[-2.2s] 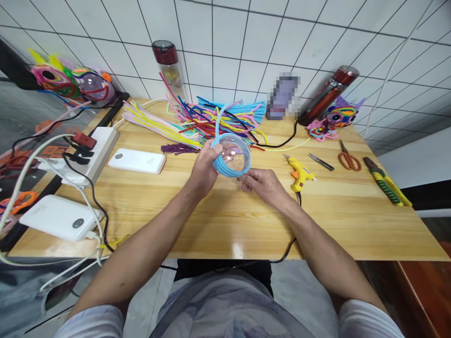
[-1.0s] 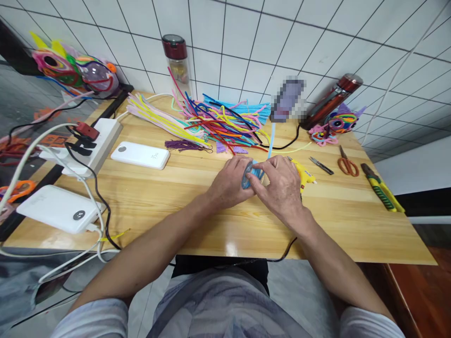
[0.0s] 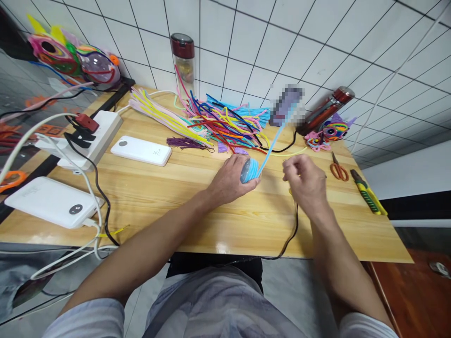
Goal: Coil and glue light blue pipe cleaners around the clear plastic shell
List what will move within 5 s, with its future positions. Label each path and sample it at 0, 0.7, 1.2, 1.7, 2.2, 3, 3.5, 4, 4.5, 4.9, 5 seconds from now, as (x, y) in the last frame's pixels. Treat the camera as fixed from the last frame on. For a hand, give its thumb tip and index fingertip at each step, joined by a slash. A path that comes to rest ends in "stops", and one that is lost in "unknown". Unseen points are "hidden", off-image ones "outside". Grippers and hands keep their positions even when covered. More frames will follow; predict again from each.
left hand: (255, 180)/(252, 159) (252, 178)/(252, 157) (250, 172)/(254, 159) (252, 180)/(254, 159) (253, 180)/(252, 159) (253, 180)/(250, 159) (252, 180)/(251, 158) (253, 182)/(253, 156) (254, 179)/(250, 160) (255, 182)/(251, 160) (254, 186)/(251, 159)
right hand: (285, 162)/(284, 167) (256, 166)/(256, 157) (251, 166)/(257, 164) stops

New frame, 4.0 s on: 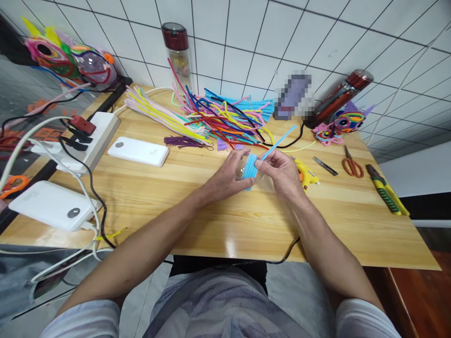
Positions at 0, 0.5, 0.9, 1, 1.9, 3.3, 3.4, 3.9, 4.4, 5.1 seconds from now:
yellow hot glue gun: (306, 174) (306, 174) (306, 174) (306, 174) (306, 174) (298, 157) (299, 158) (296, 166) stops
left hand: (253, 182)/(253, 154) (255, 179)/(250, 158) (255, 183)/(251, 158) (254, 186)/(252, 157) (254, 188)/(252, 155) (246, 176)/(244, 148) (246, 177)/(245, 148) (249, 181)/(250, 150) stops
right hand: (249, 164)/(257, 161) (247, 165)/(256, 163) (248, 164)/(256, 163) (248, 163)/(257, 163) (269, 150)/(267, 155) (288, 167)/(286, 174) (288, 169)/(283, 175) (281, 178)/(274, 175) (279, 181)/(272, 181) (282, 181)/(277, 183)

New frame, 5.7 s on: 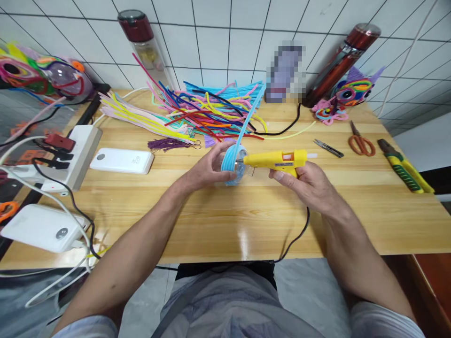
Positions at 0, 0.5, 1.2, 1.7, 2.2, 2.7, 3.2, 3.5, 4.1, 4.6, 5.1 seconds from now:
yellow hot glue gun: (279, 161) (279, 160) (282, 157) (282, 156) (284, 154) (284, 154) (300, 145) (307, 157) (292, 171) stops
right hand: (272, 174)/(271, 177) (271, 174)/(274, 179) (274, 171)/(273, 173) (274, 169)/(276, 174) (274, 167)/(275, 171) (274, 165)/(274, 168) (292, 150)/(290, 157) (295, 161)/(304, 158) (242, 160)/(246, 146) (239, 151)/(249, 150) (238, 151)/(249, 149)

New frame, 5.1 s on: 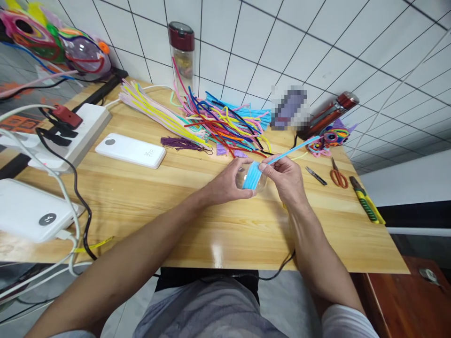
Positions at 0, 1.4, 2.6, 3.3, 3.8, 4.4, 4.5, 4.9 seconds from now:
left hand: (254, 194)/(255, 163) (256, 185)/(250, 166) (255, 182)/(250, 164) (255, 181)/(253, 162) (256, 184)/(252, 163) (257, 185)/(251, 164) (258, 183)/(251, 164) (254, 178)/(250, 164)

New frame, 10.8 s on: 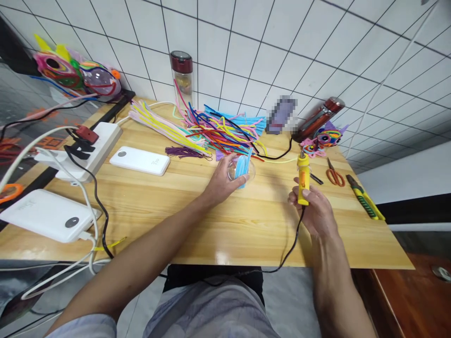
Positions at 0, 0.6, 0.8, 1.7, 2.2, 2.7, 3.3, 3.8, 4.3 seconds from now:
clear plastic shell wrapped with light blue pipe cleaner: (241, 171) (238, 161) (237, 161) (244, 170) (244, 171) stops
yellow hot glue gun: (303, 177) (295, 169) (292, 163) (286, 176) (285, 177) (286, 177) (285, 178) (287, 178) (289, 175)
left hand: (248, 177)/(239, 156) (244, 174)/(234, 147) (245, 174)/(234, 147) (251, 179)/(242, 157) (251, 181)/(242, 158) stops
right hand: (298, 190)/(297, 188) (284, 181)/(281, 175) (288, 174)/(281, 173) (280, 187)/(277, 195) (278, 189)/(269, 188) (278, 188)/(271, 189) (278, 190)/(272, 191) (279, 188)/(274, 194) (282, 185)/(279, 194)

